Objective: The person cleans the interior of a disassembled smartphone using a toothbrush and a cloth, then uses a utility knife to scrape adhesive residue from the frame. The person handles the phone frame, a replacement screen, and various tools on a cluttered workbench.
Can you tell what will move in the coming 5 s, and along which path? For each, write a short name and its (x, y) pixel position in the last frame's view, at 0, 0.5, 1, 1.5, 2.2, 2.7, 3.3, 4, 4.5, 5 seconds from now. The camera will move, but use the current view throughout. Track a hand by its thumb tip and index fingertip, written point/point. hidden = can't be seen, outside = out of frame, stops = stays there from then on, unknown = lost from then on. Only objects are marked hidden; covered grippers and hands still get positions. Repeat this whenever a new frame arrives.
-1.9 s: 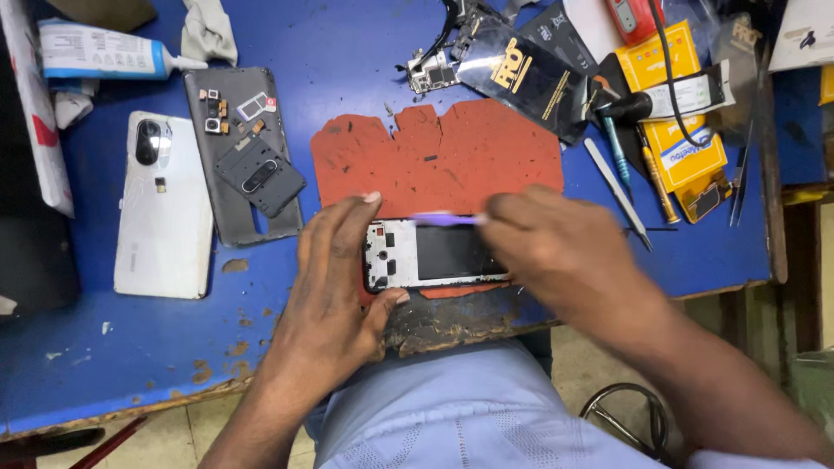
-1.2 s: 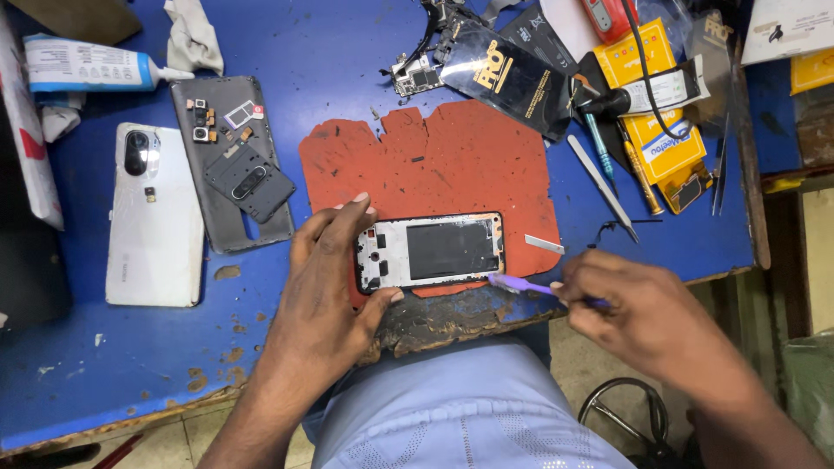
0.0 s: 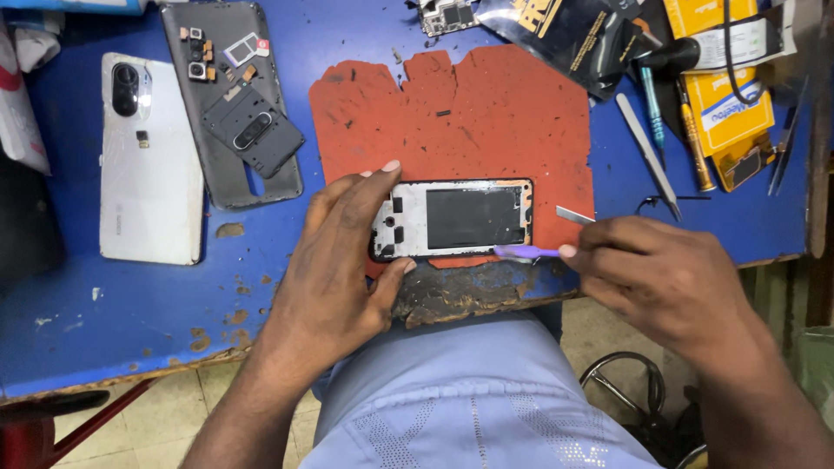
purple toothbrush: (550, 253) (341, 283) (290, 280) (448, 204) (557, 199) (580, 210) (661, 198) (567, 185) stops
disassembled phone frame: (452, 219) (452, 219) (452, 219) (452, 219) (452, 219) (452, 219) (452, 219) (507, 209) (477, 230) (463, 206)
left hand: (408, 269)/(391, 163) (387, 275)/(376, 165) (392, 274)/(352, 159) (394, 270)/(359, 158) (403, 269)/(372, 153) (407, 269)/(378, 154) (419, 275)/(407, 170) (491, 282)/(458, 226) unknown
right hand: (576, 279)/(569, 255) (431, 273)/(441, 264) (423, 253)/(437, 250) (544, 211)/(549, 209) (578, 214)/(592, 211) (586, 242)/(602, 241) (634, 214)/(645, 207) (549, 253)/(563, 178) (493, 206)/(468, 173) (531, 152)/(553, 97)

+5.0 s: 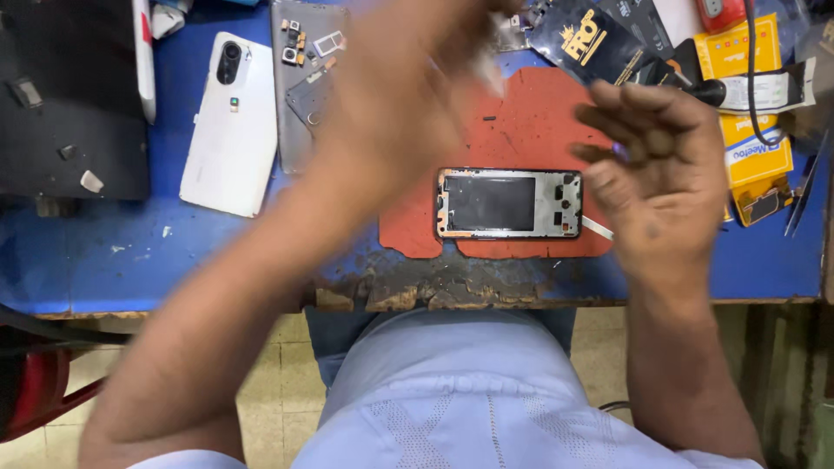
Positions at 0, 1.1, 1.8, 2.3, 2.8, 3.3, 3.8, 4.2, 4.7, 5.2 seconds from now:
white cloth: (485, 68) (463, 185) (571, 184) (576, 229) (576, 187) (580, 192) (577, 224) (544, 254) (563, 236) (464, 236)
left hand: (475, 71)/(491, 52) (454, 273)/(467, 236) (455, 268)/(468, 233) (462, 257)/(467, 232) (460, 261)/(465, 232) (460, 262)/(466, 233) (461, 263)/(467, 234) (438, 259)/(462, 194) (428, 268)/(459, 188) (424, 265)/(451, 186)
right hand: (583, 167)/(606, 124) (484, 210)/(474, 191) (568, 202)/(561, 186) (575, 247)/(579, 240) (577, 203)/(578, 191) (579, 209)/(580, 195) (578, 243)/(582, 231) (542, 262)/(540, 245) (559, 258)/(560, 242) (472, 281)/(464, 243)

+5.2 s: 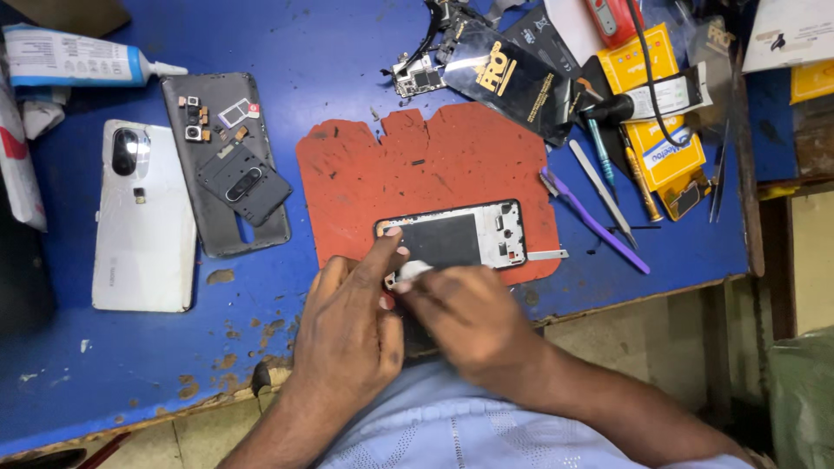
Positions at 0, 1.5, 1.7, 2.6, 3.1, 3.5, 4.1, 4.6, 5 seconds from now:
white cloth: (412, 274) (391, 273) (385, 240) (390, 225) (388, 224) (500, 212) (504, 207) (513, 263) (428, 276)
left hand: (379, 309)/(386, 229) (345, 307)/(301, 210) (347, 306)/(301, 211) (396, 290)/(351, 219) (399, 295)/(362, 220) (403, 288)/(373, 213) (403, 287)/(377, 211) (402, 290)/(376, 212) (394, 298)/(373, 211)
right hand: (429, 317)/(412, 282) (408, 309)/(388, 268) (397, 289)/(387, 242) (409, 264)/(407, 235) (408, 271)/(393, 235) (511, 238)/(512, 224) (510, 240)/(513, 221) (514, 287)/(524, 281) (441, 312)/(435, 286)

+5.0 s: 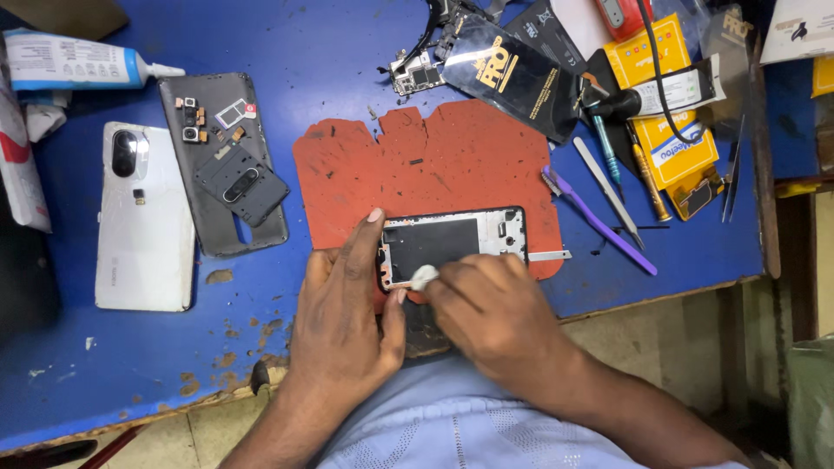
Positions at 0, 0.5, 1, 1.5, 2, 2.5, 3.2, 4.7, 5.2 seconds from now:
white cloth: (424, 276) (513, 267) (490, 265) (391, 265) (398, 221) (516, 209) (528, 264) (570, 188) (580, 183)
left hand: (391, 298)/(366, 211) (387, 295)/(369, 206) (385, 302)/(369, 208) (379, 309)/(363, 209) (386, 299)/(354, 210) (387, 300)/(362, 206) (396, 299)/(376, 213) (367, 376)/(371, 361) (365, 377)/(369, 361)
right hand: (437, 312)/(431, 286) (522, 283)/(522, 263) (496, 278)/(500, 268) (410, 311)/(383, 278) (408, 276)/(408, 230) (501, 252)/(515, 226) (533, 275)/(547, 267) (583, 240)/(575, 231) (592, 238)/(584, 228)

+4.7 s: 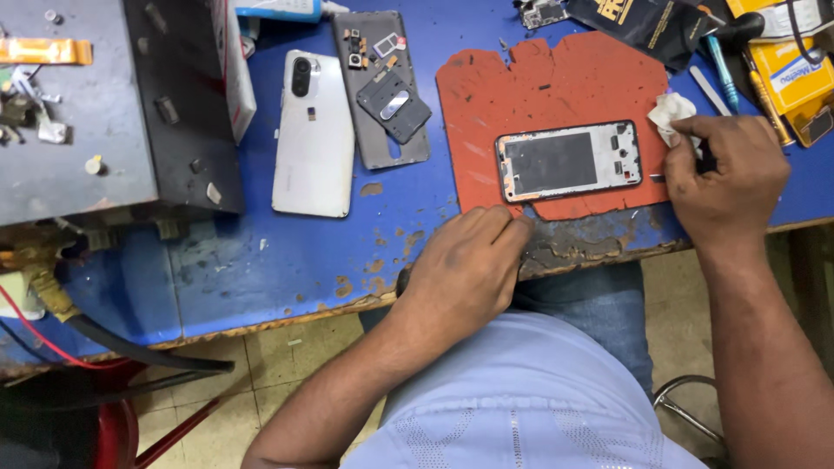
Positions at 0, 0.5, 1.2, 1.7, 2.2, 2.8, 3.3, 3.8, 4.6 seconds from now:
white cloth: (671, 116) (678, 114) (659, 160) (652, 161) stops
yellow Meetoo package: (791, 59) (791, 59) (791, 59) (791, 59) (750, 45) (774, 26) (784, 16) (762, 59) (782, 14)
black-capped glue tube: (779, 22) (779, 22) (779, 22) (779, 22) (779, 22) outside outside outside outside
left hand: (513, 255)/(522, 236) (513, 255)/(522, 234) (511, 249)/(523, 229) (486, 196)/(494, 188) (460, 209)/(461, 202) (474, 214)/(478, 205) (477, 217)/(482, 207) (487, 219)/(493, 207) (490, 215)/(496, 204)
right hand: (693, 152)/(686, 142) (698, 155)/(691, 145) (680, 172)/(683, 163) (780, 127)/(795, 110) (738, 125)/(774, 56) (817, 88)/(823, 38) outside (769, 129)/(785, 102) (774, 73)/(769, 54)

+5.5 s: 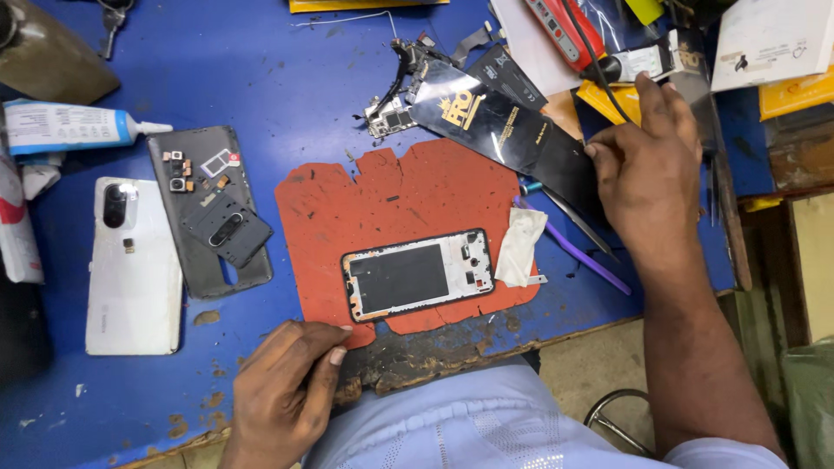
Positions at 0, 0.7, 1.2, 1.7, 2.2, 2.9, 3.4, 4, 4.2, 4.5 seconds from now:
replacement screen with copper back: (566, 115) (597, 141) (621, 160) (701, 163) (460, 224) (421, 229) (391, 216) (521, 121) (534, 84) (440, 123)
yellow Meetoo package: (610, 100) (615, 142) stops
left hand: (335, 344)/(340, 336) (338, 348)/(343, 336) (339, 347)/(345, 333) (349, 336)/(356, 321) (399, 273)/(403, 250) (317, 233)/(353, 230) (377, 250)/(405, 242) (198, 245)/(246, 204) (254, 283)/(270, 259) (286, 331)/(311, 308)
right hand: (595, 151)/(602, 146) (679, 147)/(686, 159) (674, 173)/(713, 128) (760, 198)/(791, 181) (548, 215)/(568, 199) (502, 243)/(499, 223) (435, 304)/(446, 276) (530, 213)/(553, 165) (585, 130)/(545, 98) (489, 124)/(462, 112)

